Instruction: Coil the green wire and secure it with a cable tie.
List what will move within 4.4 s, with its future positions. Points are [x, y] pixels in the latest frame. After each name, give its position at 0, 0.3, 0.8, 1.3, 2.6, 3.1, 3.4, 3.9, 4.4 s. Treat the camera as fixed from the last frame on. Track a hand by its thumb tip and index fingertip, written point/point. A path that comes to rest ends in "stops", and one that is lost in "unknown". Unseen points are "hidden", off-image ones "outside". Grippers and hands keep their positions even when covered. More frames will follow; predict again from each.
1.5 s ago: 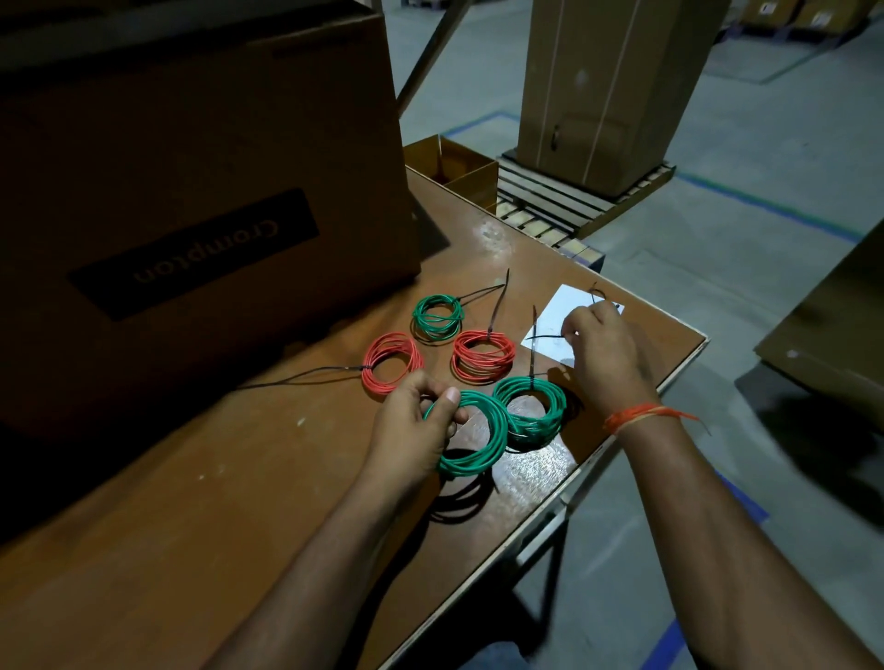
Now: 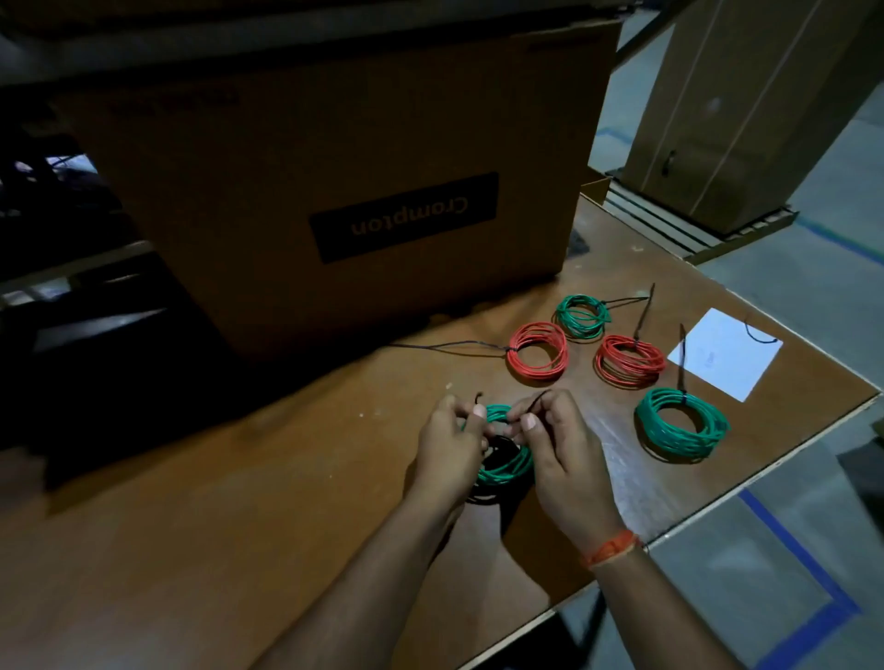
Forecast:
green wire coil: [499, 445] [480, 467] [486, 466] [481, 467] [485, 475] stops
black cable tie: [508, 423] [486, 450] [498, 452] [496, 461] [481, 418] stops
left hand: [477, 407]/[479, 418] [456, 424]/[445, 409] [458, 416]/[474, 420] [457, 415]/[467, 430] [479, 413]/[478, 433] [471, 415]/[472, 436] [477, 412]/[476, 434] stops
right hand: [530, 414]/[523, 417] [512, 441]/[499, 444] [519, 440]/[510, 442] [519, 440]/[515, 441] [489, 423]/[490, 428] [491, 423]/[492, 433] [493, 421]/[494, 430] [493, 426]/[497, 434] [498, 417]/[496, 425]

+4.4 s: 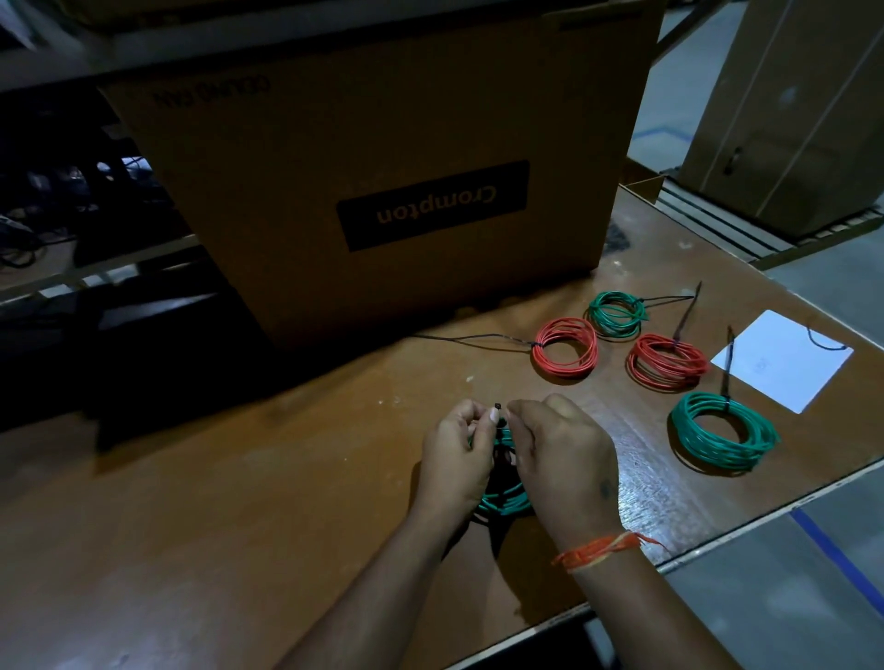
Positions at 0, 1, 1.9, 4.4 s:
green wire coil: [503, 470] [503, 471] [503, 469] [551, 423]
black cable tie: [500, 410] [499, 409] [504, 410] [506, 381]
left hand: [494, 411]/[497, 433] [494, 410]/[500, 431] [496, 412]/[502, 430] [523, 384]/[547, 383]
right hand: [515, 409]/[514, 419] [516, 411]/[513, 415] [529, 416]/[530, 416] [606, 395]/[616, 388]

